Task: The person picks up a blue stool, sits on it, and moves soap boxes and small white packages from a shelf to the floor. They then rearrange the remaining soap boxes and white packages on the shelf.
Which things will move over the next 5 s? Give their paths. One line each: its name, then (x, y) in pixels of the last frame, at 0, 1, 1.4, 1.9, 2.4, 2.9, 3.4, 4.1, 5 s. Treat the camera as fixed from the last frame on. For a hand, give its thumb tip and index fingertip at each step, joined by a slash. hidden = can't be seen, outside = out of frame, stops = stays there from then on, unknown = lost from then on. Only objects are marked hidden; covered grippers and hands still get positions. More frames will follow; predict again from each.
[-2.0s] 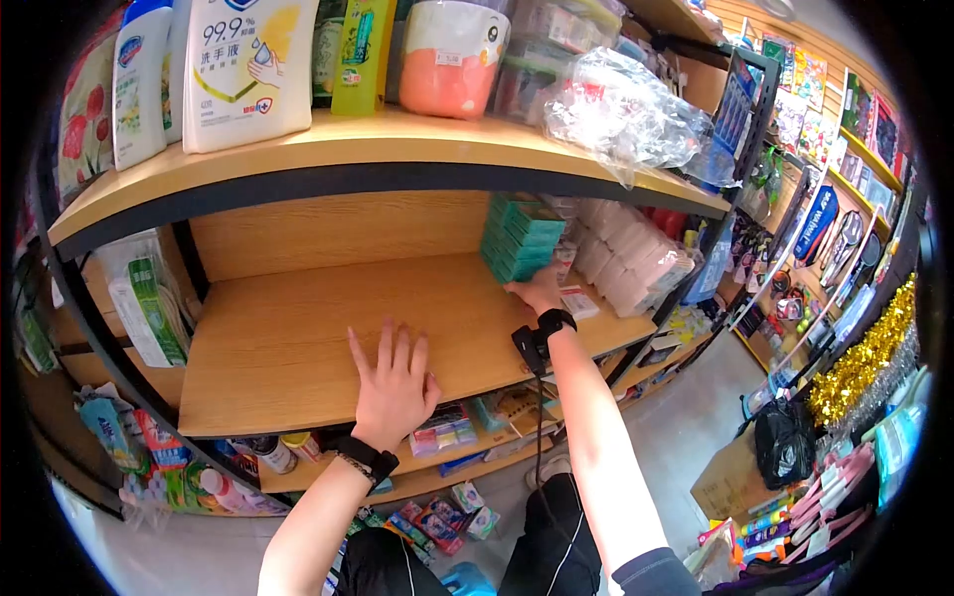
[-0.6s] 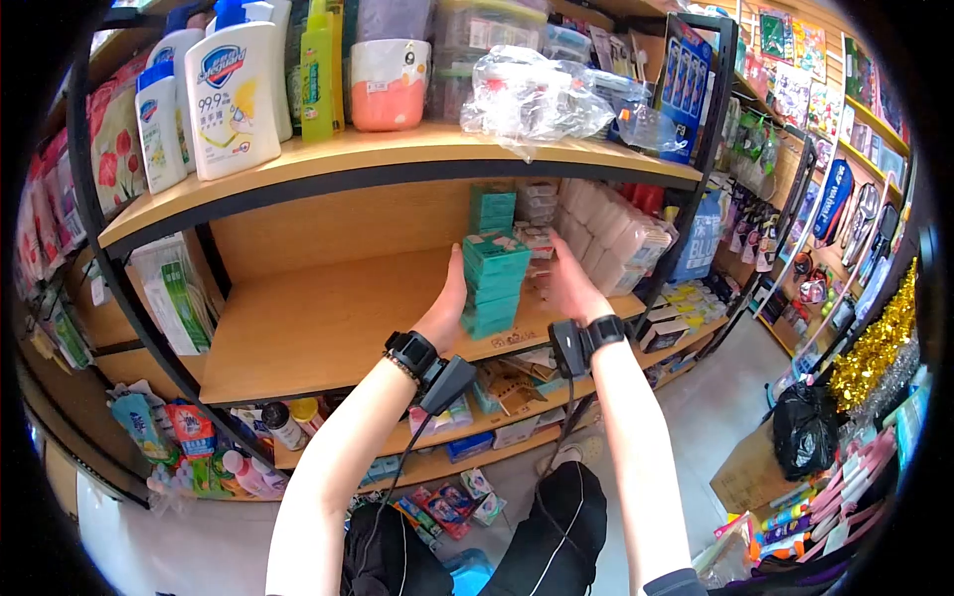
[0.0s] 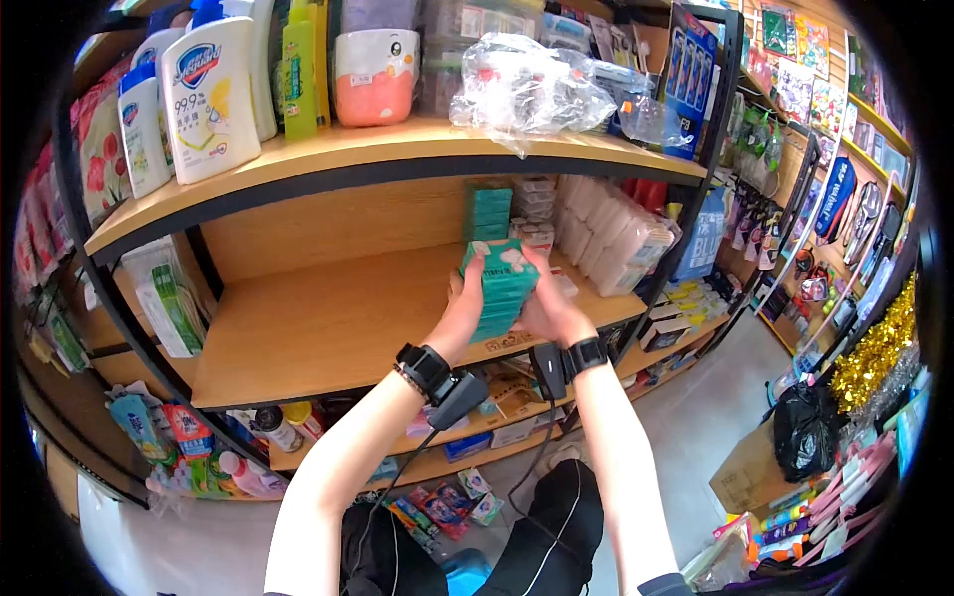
stack of teal soap boxes: (498, 289) (536, 520) (524, 471) (496, 474) (503, 472) stops
stack of teal soap boxes: (489, 210) (489, 210) (489, 210) (489, 210) (489, 210) (489, 210) (489, 210) (489, 210) (490, 239)
left hand: (476, 254)/(503, 267) (529, 502)/(509, 491) (520, 460)/(507, 457) (488, 472)/(485, 473) (509, 471)/(502, 465) (484, 495)/(507, 490) (416, 530)/(364, 416) (387, 509)/(411, 455) (340, 360)/(334, 339)
right hand: (527, 244)/(488, 261) (558, 508)/(535, 504) (549, 452)/(535, 454) (534, 449)/(524, 457) (523, 460)/(534, 461) (541, 464)/(544, 462) (480, 469)/(467, 451) (427, 500)/(414, 479) (467, 257)/(504, 243)

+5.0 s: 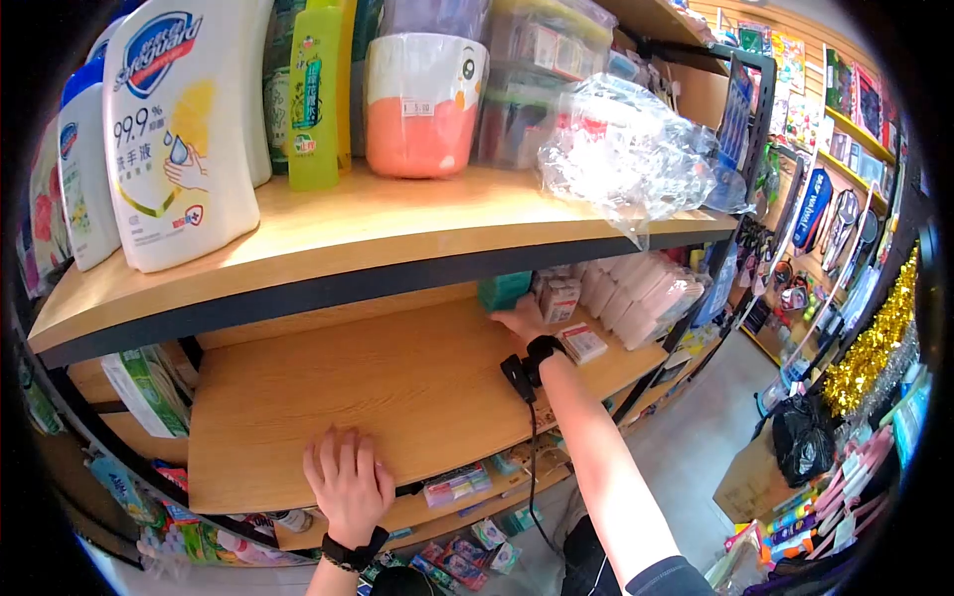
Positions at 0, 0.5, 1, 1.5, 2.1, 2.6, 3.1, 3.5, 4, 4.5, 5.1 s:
stack of teal soap boxes: (504, 291) (503, 288) (510, 329) (520, 371) (538, 380) (586, 410) (631, 541) (563, 551) (547, 531) (540, 538) (533, 546)
left hand: (374, 465)/(363, 441) (375, 468)/(367, 450) (379, 469)/(365, 447) (468, 404)/(453, 390) (507, 316)/(526, 340) (562, 390)/(527, 367) (620, 536)/(587, 518) (543, 553)/(539, 553) (532, 529)/(538, 533) (538, 543)/(532, 542) (543, 553)/(540, 548)
right hand: (486, 316)/(521, 296) (481, 319)/(532, 303) (490, 386)/(533, 351) (498, 434)/(547, 396) (560, 316)/(513, 331) (616, 398)/(568, 388) (644, 540)/(623, 521) (578, 542)/(566, 537) (559, 523)/(547, 526) (549, 532)/(542, 531) (543, 540)/(538, 540)

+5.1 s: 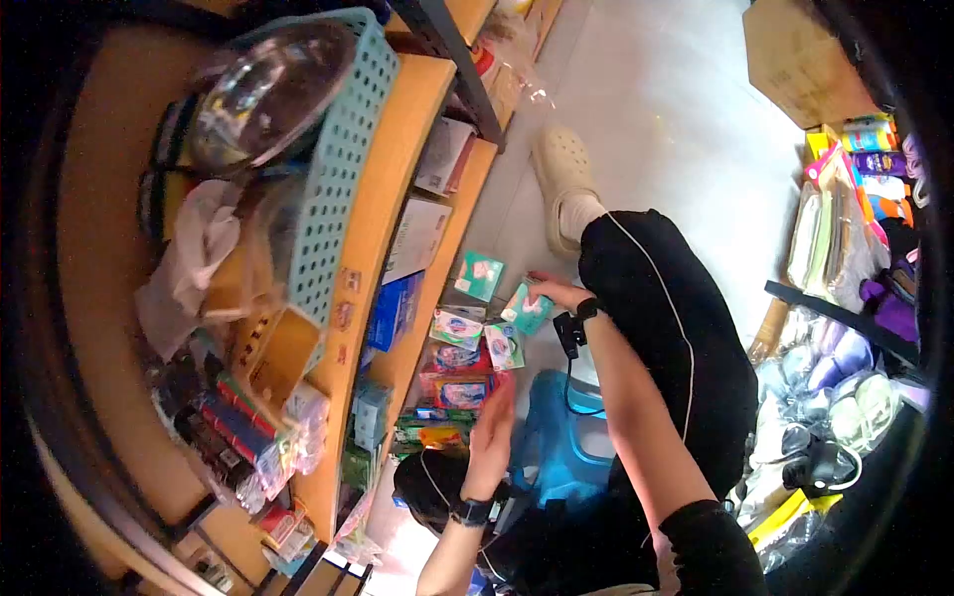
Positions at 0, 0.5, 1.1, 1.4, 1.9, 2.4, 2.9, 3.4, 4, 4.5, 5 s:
flat white packet with red label: hidden hidden hidden (79, 152) (77, 454) (81, 470) stops
bundle of small white packages: hidden hidden hidden hidden hidden hidden hidden (614, 391) (527, 226) (535, 245) (535, 245)
left hand: (511, 409)/(509, 384) outside unknown
right hand: (530, 298)/(533, 279) (525, 297)/(522, 261) unknown

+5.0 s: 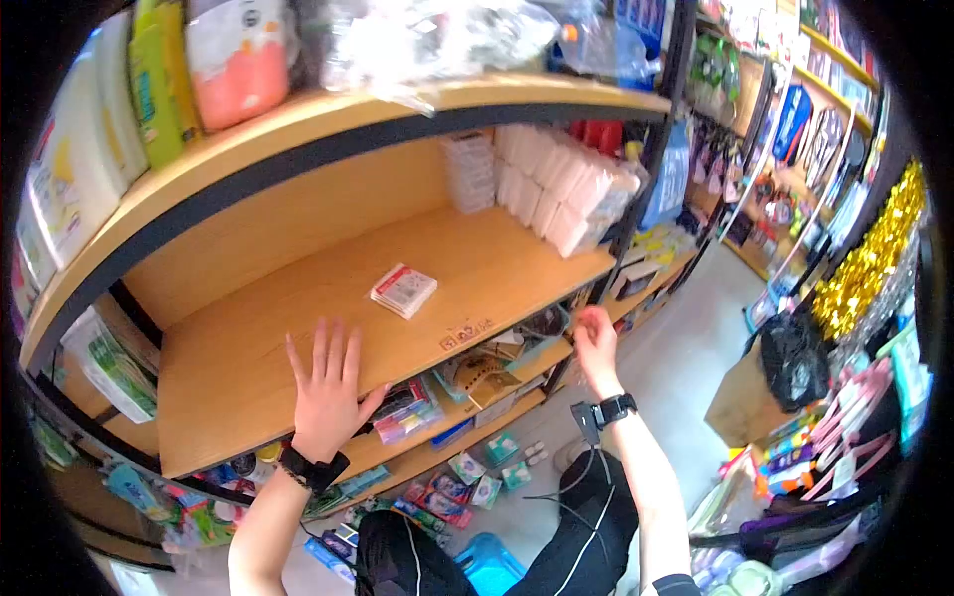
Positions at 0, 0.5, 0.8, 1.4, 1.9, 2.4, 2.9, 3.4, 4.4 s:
stack of small clear plastic boxes: (468, 155) (468, 185) (468, 195) (506, 236) (575, 434) (526, 425) (523, 428) (522, 436) (522, 436)
left hand: (380, 388)/(350, 332) (380, 387)/(341, 337) (382, 387)/(347, 340) (382, 385)/(343, 339) (384, 378)/(366, 328) (419, 372)/(388, 331) (415, 366)/(384, 324) (410, 366)/(380, 324) (391, 378)/(368, 331)
right hand: (577, 326)/(581, 315) (450, 180)/(474, 145) (450, 171)/(471, 148) (496, 272)/(519, 206) (565, 440)/(585, 425) (523, 442)/(529, 418) (528, 430)/(527, 419) (517, 435)/(528, 425) (570, 403)/(575, 395)

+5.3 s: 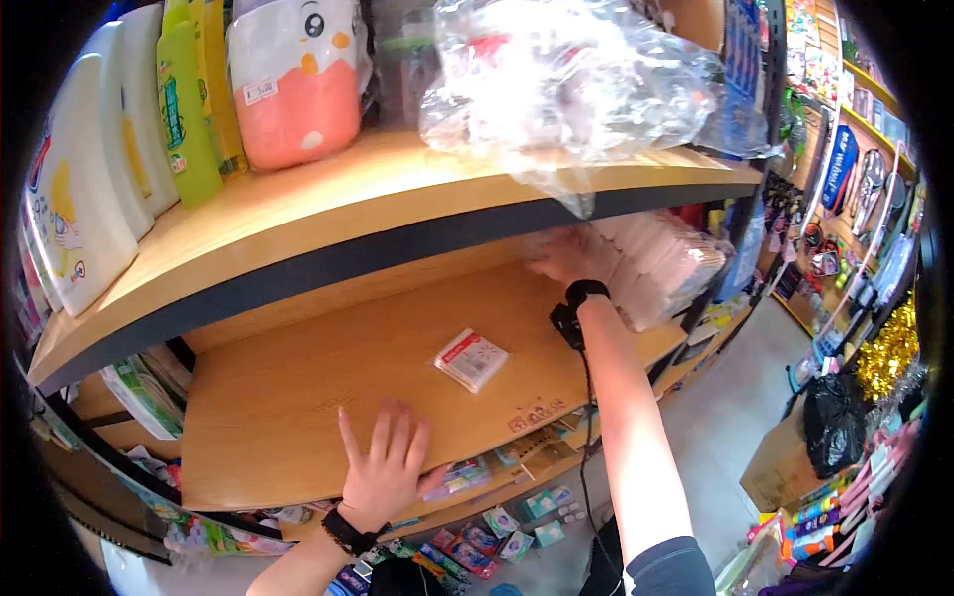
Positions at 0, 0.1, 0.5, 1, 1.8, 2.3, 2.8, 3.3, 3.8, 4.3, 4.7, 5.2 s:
flat white packet with red label: (471, 359) (471, 359) (471, 359) (471, 359) (471, 359) (471, 359) (471, 359) (471, 359) (471, 359) (460, 358) (624, 457) (582, 516)
stack of small clear plastic boxes: (543, 247) (539, 248) (542, 251) (605, 355) (577, 483) (561, 482) stops
left hand: (443, 469)/(416, 426) (445, 467)/(417, 425) (445, 468)/(418, 426) (443, 468)/(412, 426) (442, 457)/(420, 408) (419, 457)/(394, 409) (431, 458)/(403, 407) (448, 456)/(422, 410) (433, 458)/(416, 417) (437, 464)/(407, 422) (418, 439)/(382, 411) (403, 429)/(387, 395)
right hand: (530, 268)/(554, 223) (527, 267)/(550, 218) (534, 276)/(554, 225) (593, 391)/(624, 322) (571, 494)/(591, 473) (562, 499)/(570, 473) (573, 501)/(575, 480) (583, 496)/(588, 476) (631, 465)/(640, 454) (462, 389)/(476, 339) (618, 494)/(642, 451) (575, 524)/(593, 510)

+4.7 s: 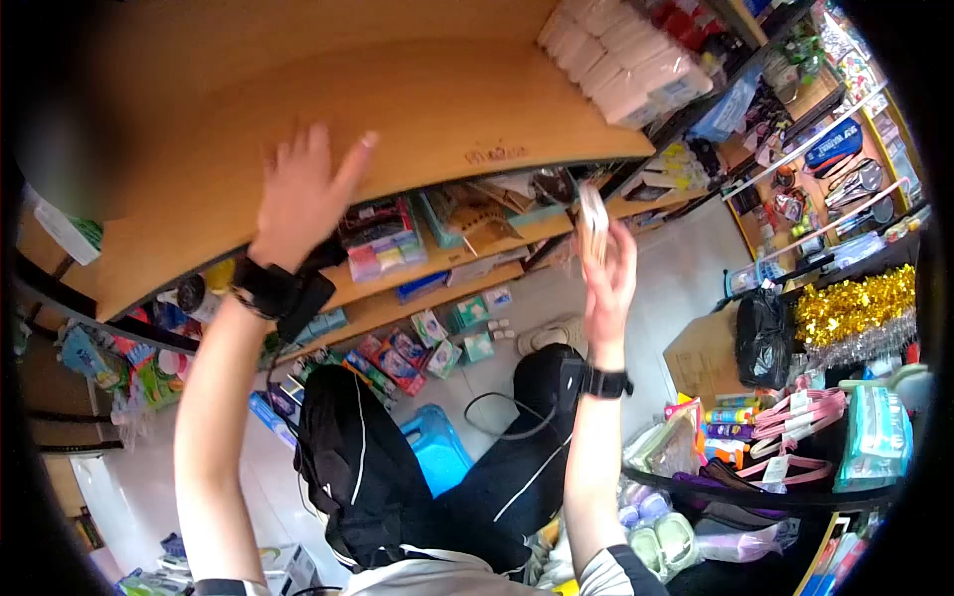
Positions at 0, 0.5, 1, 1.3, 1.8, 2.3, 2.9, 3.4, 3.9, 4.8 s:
flat white packet with red label: (593, 219) (513, 334) (501, 326) stops
large plastic-wrapped pack of cotton swabs: (623, 63) (623, 63) (623, 63) (623, 63) (619, 62) (632, 91) (631, 87) (673, 261) (579, 315) (520, 320)
left hand: (362, 151)/(324, 130) (345, 150)/(332, 115) (337, 161)/(315, 126) (363, 156)/(351, 111) (370, 155)/(340, 109) (375, 157)/(341, 116) (372, 157)/(334, 121) (366, 153)/(338, 116) (375, 153)/(370, 108) (357, 145)/(332, 119)
right hand: (585, 260)/(611, 220) (506, 341)/(525, 329) (496, 333)/(520, 318) (563, 292)/(578, 287) (648, 74)/(687, 99) (662, 126)/(707, 154) (662, 125)/(695, 130) (698, 339)/(700, 329) (596, 332)/(614, 338) (522, 355)/(532, 353)

